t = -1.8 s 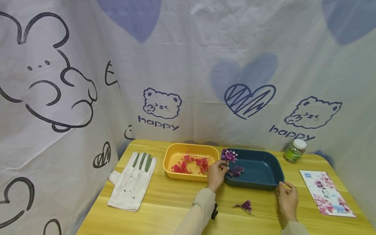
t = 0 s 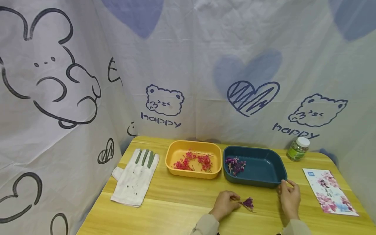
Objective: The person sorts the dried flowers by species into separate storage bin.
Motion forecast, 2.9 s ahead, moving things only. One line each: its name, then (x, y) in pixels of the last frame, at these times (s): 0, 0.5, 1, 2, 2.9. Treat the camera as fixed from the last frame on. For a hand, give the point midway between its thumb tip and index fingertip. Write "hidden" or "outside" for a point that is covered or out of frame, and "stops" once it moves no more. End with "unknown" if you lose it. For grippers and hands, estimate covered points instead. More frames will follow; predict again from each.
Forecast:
dark purple dried flower sprig: (248, 203) (248, 202) (247, 187) (238, 169) hidden
left hand: (237, 198) (236, 197) (236, 187) (230, 167) (218, 175)

